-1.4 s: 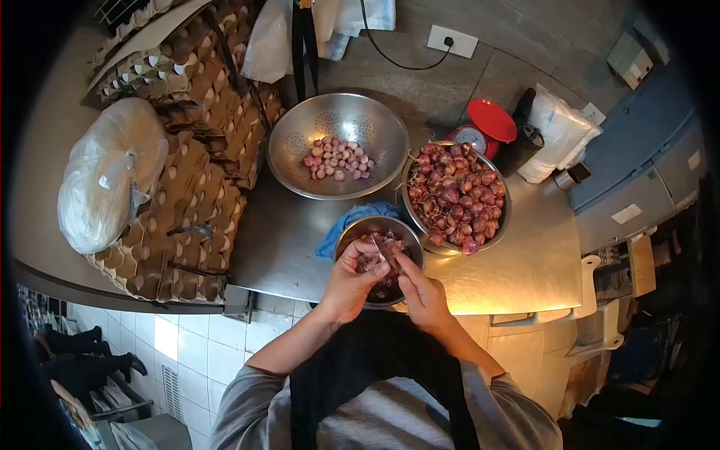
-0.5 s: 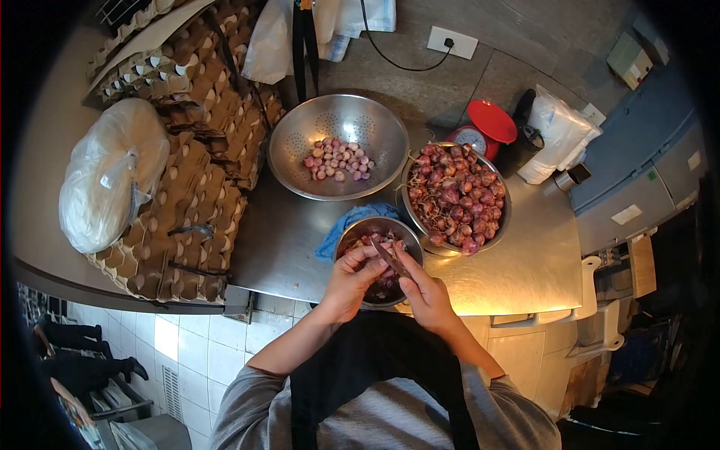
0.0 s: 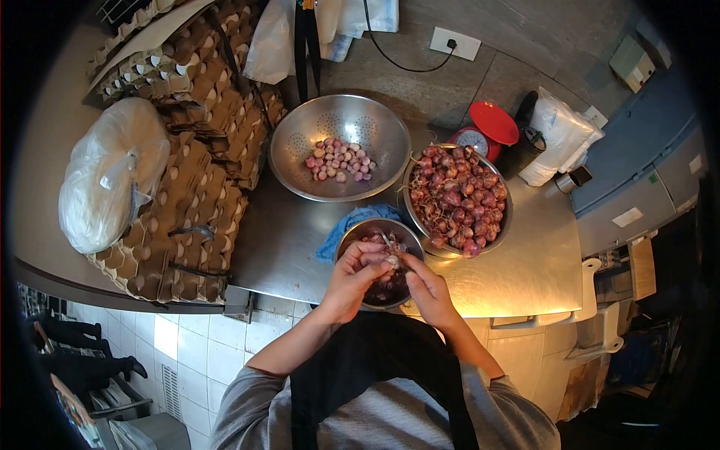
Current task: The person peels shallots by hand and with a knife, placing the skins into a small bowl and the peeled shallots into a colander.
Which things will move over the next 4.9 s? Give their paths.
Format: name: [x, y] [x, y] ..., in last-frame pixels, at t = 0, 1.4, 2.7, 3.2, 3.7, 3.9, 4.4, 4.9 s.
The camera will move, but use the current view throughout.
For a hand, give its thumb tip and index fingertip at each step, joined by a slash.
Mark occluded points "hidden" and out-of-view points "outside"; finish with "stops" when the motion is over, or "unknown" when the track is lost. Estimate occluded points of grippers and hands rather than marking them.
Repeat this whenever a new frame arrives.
small paring knife: [390, 246] [403, 251] [399, 247] [398, 246] [403, 247] [392, 248] [414, 245] [406, 245]
shallot: [389, 261] [382, 255] [393, 263] [390, 257] [396, 261] [391, 258] [390, 257] [374, 245]
left hand: [381, 261]/[384, 249] [382, 259]/[383, 241] [396, 276]/[391, 239] [394, 269]/[392, 240] [396, 271]/[397, 245] [392, 266]/[393, 246] [388, 259]/[391, 241] [368, 231]/[374, 218]
right hand: [408, 277]/[404, 254] [413, 271]/[402, 256] [411, 272]/[401, 252] [411, 274]/[403, 248] [417, 272]/[406, 253] [409, 275]/[402, 251] [420, 265]/[412, 247] [416, 273]/[406, 254]

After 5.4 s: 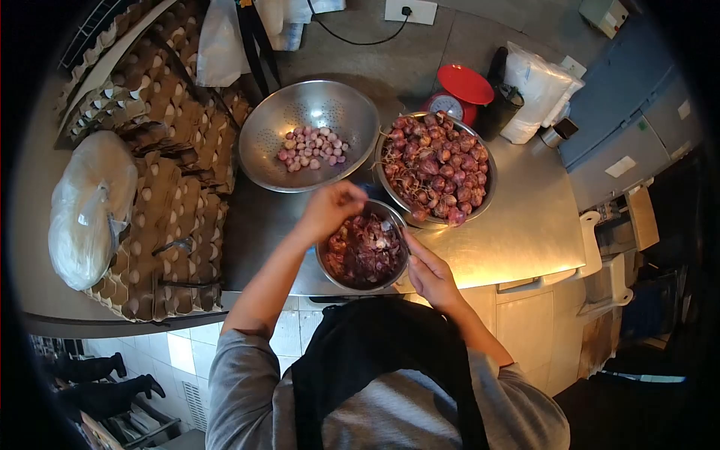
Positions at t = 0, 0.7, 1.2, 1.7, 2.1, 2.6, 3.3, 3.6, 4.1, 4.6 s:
small paring knife: [398, 228] [417, 244] [437, 248] [470, 244] [376, 250] [351, 257] [362, 225] [378, 221] [364, 249] [362, 230]
shallot: hidden hidden hidden [434, 169] [367, 250] [341, 264] [360, 251] [351, 247] [353, 246] [367, 248]
left hand: [360, 209]/[365, 196] [353, 245]/[362, 238] [403, 199]/[403, 196] [429, 179]/[429, 164] [362, 248]/[365, 233] [351, 270]/[344, 258] [359, 255]/[360, 238] [349, 251]/[351, 234] [355, 246]/[352, 233] [371, 258]/[362, 241]
right hand: [410, 260]/[404, 233] [426, 263]/[416, 243] [450, 272]/[434, 257] [479, 265]/[467, 247] [399, 276]/[391, 247] [368, 283]/[365, 255] [380, 256]/[375, 248] [388, 246]/[387, 216] [382, 272]/[377, 245] [380, 257]/[376, 245]

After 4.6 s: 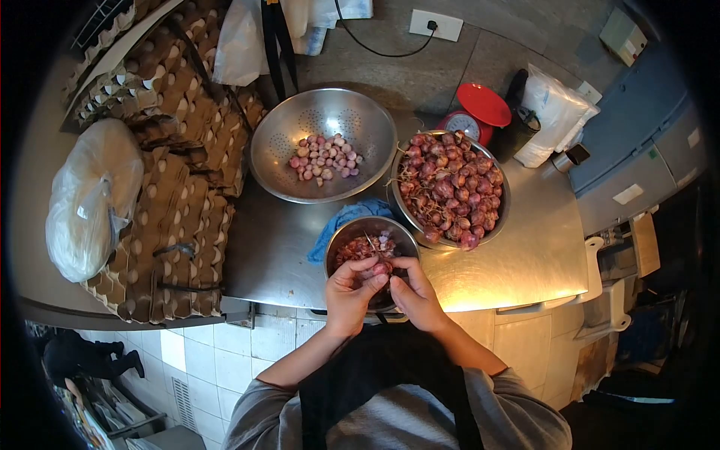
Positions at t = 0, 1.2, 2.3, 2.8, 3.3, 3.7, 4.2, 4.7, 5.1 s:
small paring knife: [376, 250] [384, 254] [390, 246] [393, 248] [399, 249] [381, 258] [399, 247] [382, 258] [380, 256]
left hand: [383, 279]/[376, 261] [367, 264]/[366, 257] [376, 274]/[368, 256] [368, 263]/[371, 252] [374, 269]/[369, 255] [375, 266]/[366, 253] [375, 268]/[372, 247] [381, 272]/[367, 249] [380, 273]/[365, 251]
right hand: [392, 279]/[389, 266] [398, 284]/[389, 258] [405, 274]/[395, 258] [404, 277]/[396, 254] [406, 271]/[400, 248] [398, 284]/[388, 260] [407, 274]/[401, 249] [398, 286]/[393, 260] [397, 288]/[391, 263]

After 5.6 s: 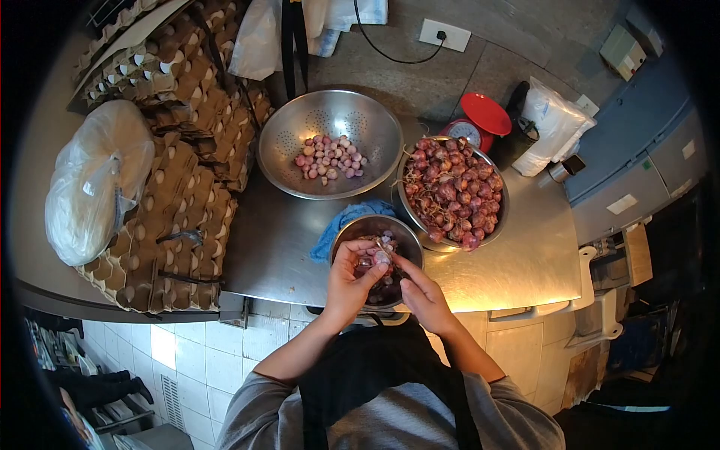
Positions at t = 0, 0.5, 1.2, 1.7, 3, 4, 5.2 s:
small paring knife: [386, 251] [385, 254] [394, 246] [414, 240] [407, 267] [389, 264] [389, 244]
shallot: hidden hidden hidden hidden [427, 164] [384, 258] [382, 252]
left hand: [386, 267]/[374, 246] [386, 267]/[374, 247] [377, 261]/[383, 249] [373, 256]/[383, 245] [426, 170]/[427, 160] [376, 255]/[382, 246] [382, 252]/[386, 238]
right hand: [402, 283]/[395, 262] [401, 282]/[396, 260] [410, 274]/[402, 253] [421, 264]/[416, 242] [419, 291]/[409, 274] [402, 292]/[398, 265] [409, 268]/[408, 239]

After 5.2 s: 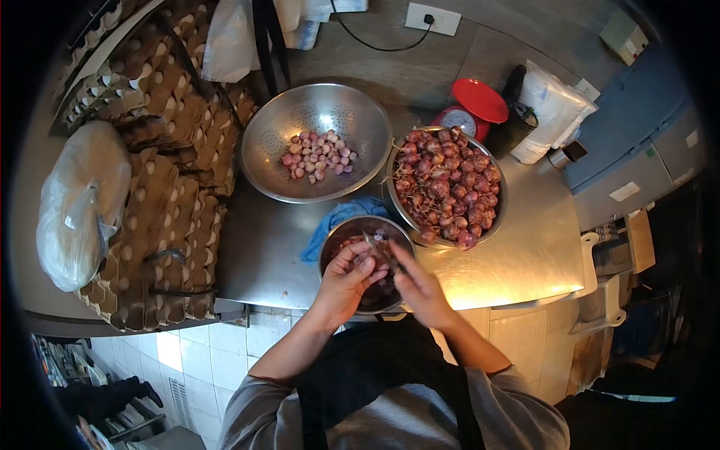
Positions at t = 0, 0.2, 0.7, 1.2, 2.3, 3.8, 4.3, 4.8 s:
small paring knife: [377, 250] [370, 272] [372, 268] [382, 248] [378, 269] [398, 246] [379, 259] [379, 258]
shallot: [369, 260] [365, 262] [368, 276] [379, 267] [373, 266] [367, 265] [369, 267] [372, 269]
left hand: [369, 260]/[373, 244] [359, 267]/[360, 249] [371, 284]/[364, 269] [374, 272]/[375, 252] [367, 268]/[368, 255] [364, 271]/[367, 254] [373, 275]/[364, 255] [373, 278]/[357, 249]
right hand: [399, 276]/[397, 243] [391, 299]/[387, 269] [387, 296]/[387, 270] [395, 275]/[391, 260] [393, 299]/[390, 271] [404, 268]/[401, 242] [393, 286]/[384, 261] [395, 288]/[386, 265]

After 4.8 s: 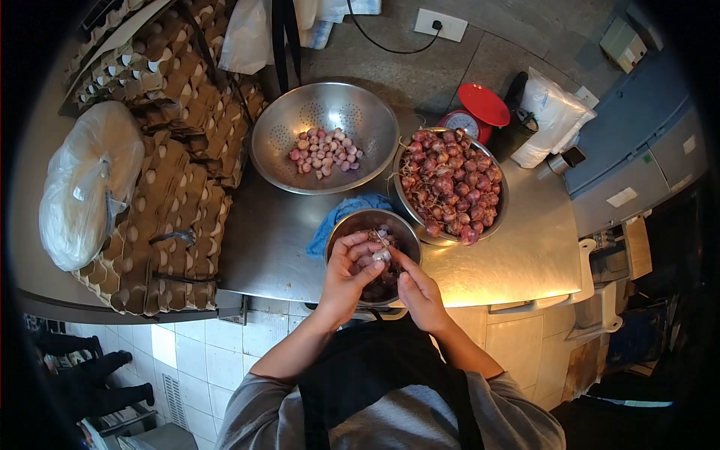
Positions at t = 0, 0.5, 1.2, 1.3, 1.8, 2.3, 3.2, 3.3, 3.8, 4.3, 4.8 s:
small paring knife: [387, 247] [395, 243] [407, 226] [407, 225] [409, 224] [407, 247] [414, 271] [416, 269] [384, 246] [383, 252] [395, 241]
shallot: [380, 256] [382, 256] [379, 258] [379, 257] [376, 255] [367, 244] hidden hidden hidden hidden hidden
shallot: hidden hidden hidden hidden hidden hidden [454, 195] [449, 185] [381, 256] [380, 264] [388, 256]
left hand: [382, 265]/[367, 237] [380, 263]/[370, 242] [373, 259]/[376, 245] [373, 260]/[379, 244] [372, 255]/[376, 240] [369, 248]/[360, 220] [457, 204]/[455, 193] [451, 195]/[452, 187] [374, 254]/[377, 247] [383, 266]/[378, 260] [381, 260]/[389, 246]
right hand: [402, 276]/[393, 254] [410, 271]/[396, 254] [422, 258]/[411, 240] [422, 256]/[412, 240] [424, 257]/[414, 239] [419, 268]/[410, 251] [426, 294]/[416, 276] [427, 291]/[418, 273] [398, 282]/[395, 252] [396, 283]/[394, 260] [405, 269]/[402, 258]

